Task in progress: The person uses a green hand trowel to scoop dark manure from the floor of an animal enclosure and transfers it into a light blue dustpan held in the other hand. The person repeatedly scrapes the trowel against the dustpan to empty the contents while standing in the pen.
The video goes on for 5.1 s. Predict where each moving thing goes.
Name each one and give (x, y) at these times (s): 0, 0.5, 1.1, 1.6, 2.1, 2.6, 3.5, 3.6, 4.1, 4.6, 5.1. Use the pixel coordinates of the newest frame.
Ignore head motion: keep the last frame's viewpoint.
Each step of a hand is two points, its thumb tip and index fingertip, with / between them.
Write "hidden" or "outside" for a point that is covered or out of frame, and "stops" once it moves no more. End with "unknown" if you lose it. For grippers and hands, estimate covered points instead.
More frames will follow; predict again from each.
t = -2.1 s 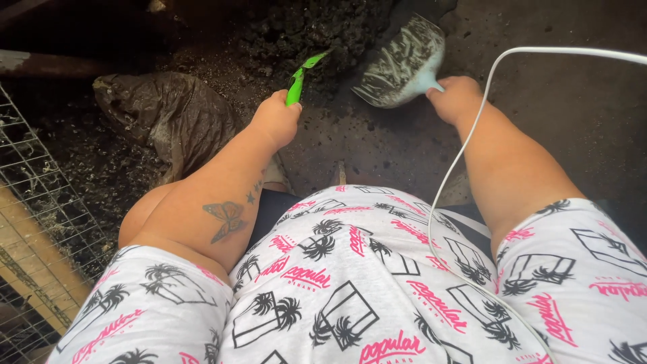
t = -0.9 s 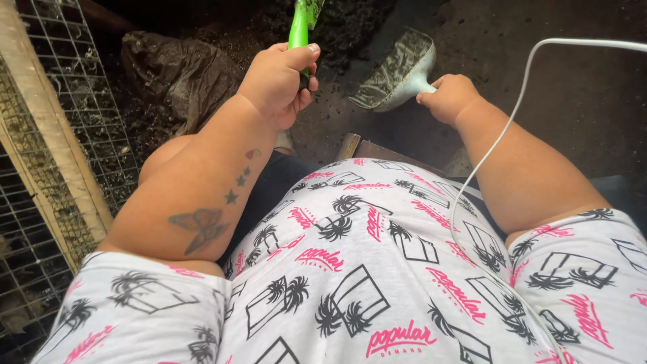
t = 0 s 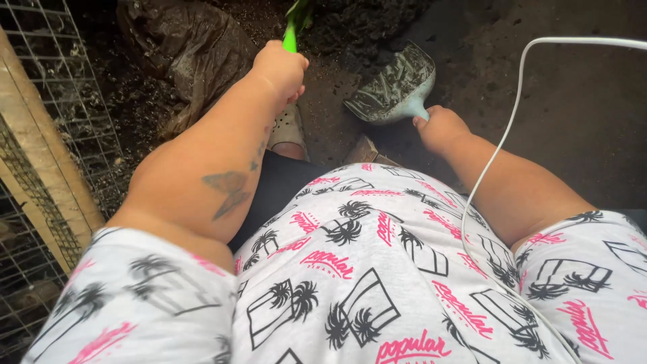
green hand trowel: (294, 24) (310, 48) (351, 63) (356, 54) (392, 41) (420, 41) outside outside outside (374, 3) outside
light blue dustpan: (394, 88) (390, 73) (394, 70) (402, 66) (468, 22) (516, 37) (506, 11) (509, 11) outside outside outside
clump of dark manure: hidden hidden hidden (380, 53) (463, 20) (508, 18) outside outside outside outside outside
left hand: (298, 65)/(288, 48) (322, 75)/(305, 65) (351, 96)/(339, 84) (349, 86)/(336, 66) (366, 113)/(356, 82) (372, 109)/(375, 70) (369, 58)/(362, 21) (367, 61)/(363, 21) (351, 77)/(350, 25) (337, 90)/(336, 41) (323, 76)/(322, 28)
right hand: (417, 117)/(428, 120) (409, 105)/(421, 104) (405, 103)/(417, 102) (426, 106)/(431, 99) (482, 105)/(489, 91) (524, 128)/(536, 112) (525, 102)/(528, 92) (525, 100)/(525, 93) (550, 97)/(554, 88) (553, 104)/(566, 94) (559, 109)/(553, 114)

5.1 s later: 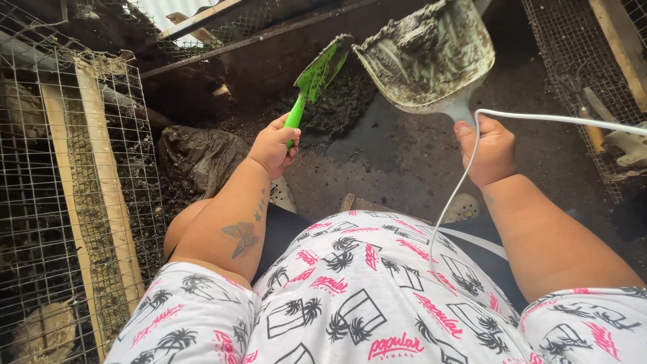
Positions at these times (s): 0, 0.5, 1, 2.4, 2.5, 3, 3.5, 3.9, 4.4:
green hand trowel: (311, 85) (322, 84) (321, 86) (297, 82) (305, 82) (362, 124) (313, 96) (347, 100) (312, 100)
light blue dustpan: (430, 61) (413, 73) (416, 70) (417, 73) (407, 81) (388, 101) (379, 102) (411, 84) (396, 85)
clump of dark manure: (417, 32) (398, 52) (401, 49) (393, 54) (386, 66) (370, 90) hidden hidden hidden
left hand: (299, 133)/(294, 111) (311, 135)/(307, 112) (309, 135)/(305, 111) (299, 128)/(285, 108) (303, 127)/(292, 107) (339, 161)/(339, 138) (313, 129)/(301, 118) (329, 140)/(328, 125) (312, 137)/(304, 125)
right hand: (460, 128)/(461, 134) (445, 129)/(448, 124) (447, 123)/(451, 121) (451, 130)/(458, 121) (443, 135)/(449, 125) (423, 141)/(429, 133) (418, 144)/(422, 137) (434, 133)/(442, 126) (430, 136)/(438, 128)

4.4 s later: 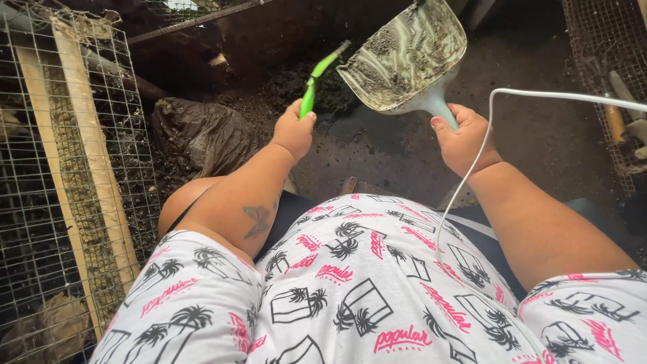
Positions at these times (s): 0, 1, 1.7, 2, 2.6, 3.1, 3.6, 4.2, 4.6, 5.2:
green hand trowel: (316, 75) (329, 77) (341, 69) (373, 109) (341, 89) (317, 80) (333, 73) (347, 75) (337, 77) (365, 100)
light blue dustpan: (408, 61) (400, 76) (397, 89) (423, 70) (430, 63) (425, 63) (415, 68) (404, 79) (397, 84) (387, 97)
left hand: (315, 115)/(306, 102) (322, 119)/(315, 103) (327, 116)/(323, 99) (346, 144)/(349, 130) (327, 129)/(324, 115) (314, 117)/(306, 106) (318, 118)/(316, 102) (329, 121)/(329, 104) (323, 119)/(320, 105) (341, 135)/(341, 121)
right hand: (440, 119)/(449, 110) (433, 127)/(441, 120) (430, 137)/(437, 130) (443, 127)/(454, 118) (451, 121)/(464, 107) (450, 120)/(463, 108) (441, 125)/(452, 114) (432, 132)/(442, 123) (429, 135)/(436, 127) (416, 144)/(424, 135)

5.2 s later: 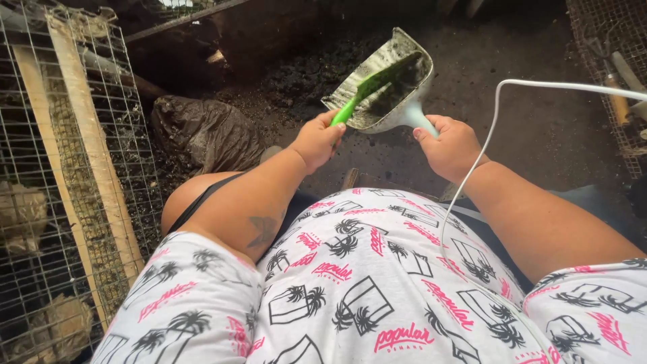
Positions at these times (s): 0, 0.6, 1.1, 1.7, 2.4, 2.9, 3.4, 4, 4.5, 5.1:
green hand trowel: (365, 90) (325, 70) (342, 73) (342, 90) (325, 61) (333, 72) (356, 75) (340, 74) (361, 101) (339, 63)
light blue dustpan: (387, 85) (402, 68) (426, 51) (420, 58) (416, 54) (426, 55) (412, 64) (377, 93) (405, 65) (415, 61)
left hand: (342, 126)/(342, 112) (322, 110)/(318, 100) (324, 114)/(322, 103) (328, 123)/(324, 112) (312, 102)/(310, 88) (311, 109)/(310, 97) (329, 116)/(332, 98) (333, 115)/(327, 103) (327, 126)/(333, 113) (313, 104)/(317, 87)
right hand: (417, 132)/(425, 123) (435, 118)/(442, 110) (451, 108)/(462, 96) (446, 112)/(459, 99) (444, 108)/(453, 101) (451, 106)/(462, 95) (440, 114)/(448, 105) (412, 137)/(418, 129) (447, 112)/(454, 102) (444, 112)/(446, 106)

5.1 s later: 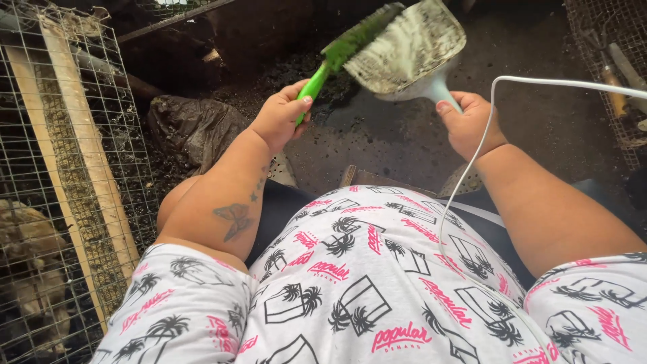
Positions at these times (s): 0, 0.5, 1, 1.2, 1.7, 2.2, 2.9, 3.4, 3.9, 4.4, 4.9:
green hand trowel: (334, 59) (355, 83) (296, 62) (311, 63) (321, 68) (279, 31) (332, 37) (301, 42) (305, 51) (305, 61) (307, 64)
light blue dustpan: (410, 55) (381, 77) (392, 64) (421, 49) (349, 24) (360, 6) (383, 35) (391, 58) (412, 4) (363, 21) (353, 18)
left hand: (309, 100)/(312, 83) (330, 115)/(331, 101) (294, 102)/(281, 86) (295, 107)/(290, 79) (282, 126)/(305, 75) (264, 85)/(257, 55) (320, 91)/(312, 65) (301, 85)/(287, 69) (289, 95)/(288, 70) (283, 97)/(287, 74) (275, 108)/(290, 76)
right hand: (440, 106)/(443, 100) (418, 123)/(424, 113) (429, 115)/(435, 104) (447, 103)/(458, 90) (398, 74)/(397, 46) (386, 41)/(390, 31) (422, 73)/(402, 88) (427, 97)/(409, 110) (427, 62)/(427, 53) (402, 59)/(407, 62) (393, 64)/(394, 35)

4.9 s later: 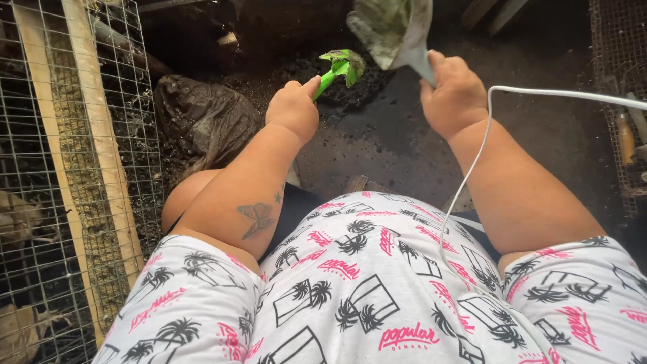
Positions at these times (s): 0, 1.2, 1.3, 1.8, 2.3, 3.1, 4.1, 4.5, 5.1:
green hand trowel: (337, 70) (354, 79) (356, 75) (347, 78) (348, 77) (362, 97) (327, 85) (338, 82) (343, 80)
light blue dustpan: (392, 30) (392, 43) (409, 41) (416, 41) (396, 46) (422, 57) (414, 108) (431, 109) (444, 66)
left hand: (298, 110)/(317, 79) (332, 106)/(326, 105) (331, 107)/(325, 106) (325, 108)/(320, 103) (324, 109)/(318, 91) (336, 118)/(331, 115) (319, 107)/(311, 111) (325, 107)/(318, 107) (333, 102)/(330, 111)
right hand: (424, 83)/(430, 55) (424, 107)/(422, 84) (432, 101)/(442, 76) (437, 100)/(453, 77) (425, 107)/(438, 82) (437, 115)/(449, 97) (434, 135)/(442, 129) (453, 128)/(460, 126) (455, 94)/(456, 99)

